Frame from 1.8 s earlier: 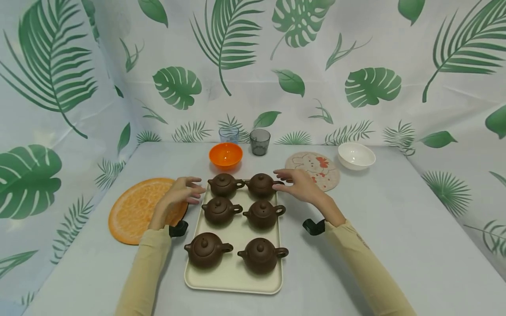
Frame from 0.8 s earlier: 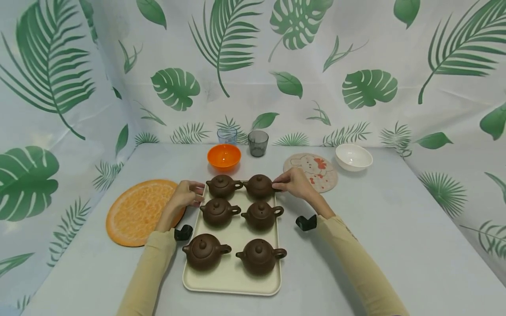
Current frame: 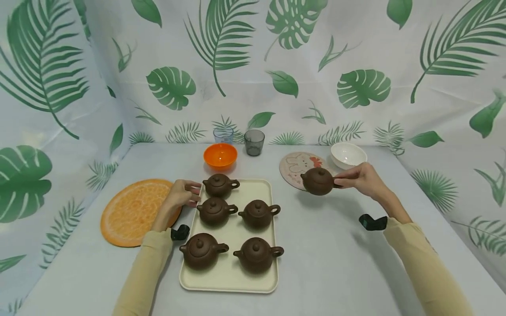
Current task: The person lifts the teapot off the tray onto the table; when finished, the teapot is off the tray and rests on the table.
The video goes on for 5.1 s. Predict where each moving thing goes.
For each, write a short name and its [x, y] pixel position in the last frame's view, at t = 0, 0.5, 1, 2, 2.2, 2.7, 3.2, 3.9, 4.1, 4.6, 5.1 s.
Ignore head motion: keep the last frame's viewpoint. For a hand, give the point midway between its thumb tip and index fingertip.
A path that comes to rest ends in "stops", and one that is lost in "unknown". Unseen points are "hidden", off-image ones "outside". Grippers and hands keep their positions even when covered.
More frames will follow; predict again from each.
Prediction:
brown clay teapot: [318, 181] [335, 196] stops
brown clay teapot: [219, 185] [219, 185] [219, 185] [219, 185] [219, 185] [218, 186] [220, 187] [266, 177] [277, 181] [285, 191] [287, 194]
right hand: [342, 180] [360, 195] [360, 192] [251, 175] [247, 176] [241, 184] [243, 183] [289, 174] [301, 179] [309, 189] [311, 192]

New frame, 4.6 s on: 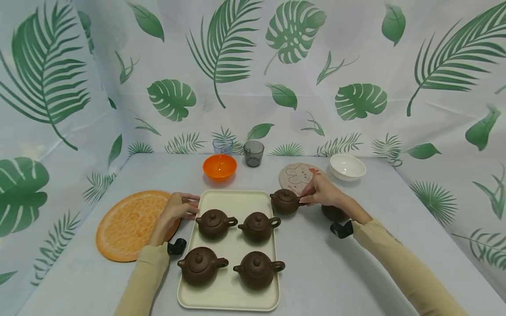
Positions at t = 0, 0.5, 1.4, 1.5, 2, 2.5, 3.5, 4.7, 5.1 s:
brown clay teapot: [257, 226] [257, 226] [257, 226] [257, 226] [258, 227] [269, 222] [341, 234] [347, 236] [347, 236]
right hand: [309, 199] [310, 202] [284, 215] [282, 218] [280, 222] [292, 218] [365, 230] [343, 214] [287, 207]

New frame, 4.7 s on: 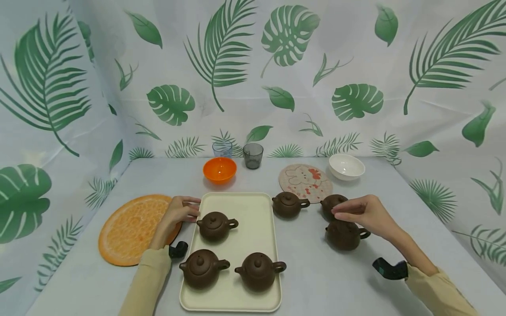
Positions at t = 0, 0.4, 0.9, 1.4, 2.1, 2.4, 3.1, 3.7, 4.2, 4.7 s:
brown clay teapot: [215, 226] [215, 226] [215, 226] [214, 227] [221, 225] [242, 217] [284, 225] [291, 230] stops
right hand: [342, 213] [286, 207] [247, 214] [238, 223] [244, 219] [266, 212] [309, 221] [314, 226] [312, 221] [292, 237]

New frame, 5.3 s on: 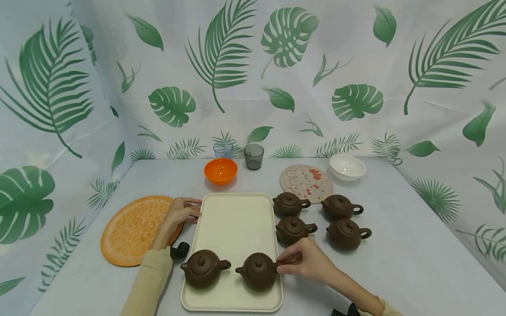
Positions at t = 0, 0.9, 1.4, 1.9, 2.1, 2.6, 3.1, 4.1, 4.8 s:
brown clay teapot: [259, 272] [281, 269] [337, 266] [359, 269] stops
brown clay teapot: [203, 269] [203, 269] [203, 269] [203, 269] [203, 269] [203, 269] [203, 269] [203, 268] [274, 260]
right hand: [285, 265] [305, 262] [364, 261] [386, 263] [387, 264] [370, 244] [272, 247] [228, 263] [298, 254]

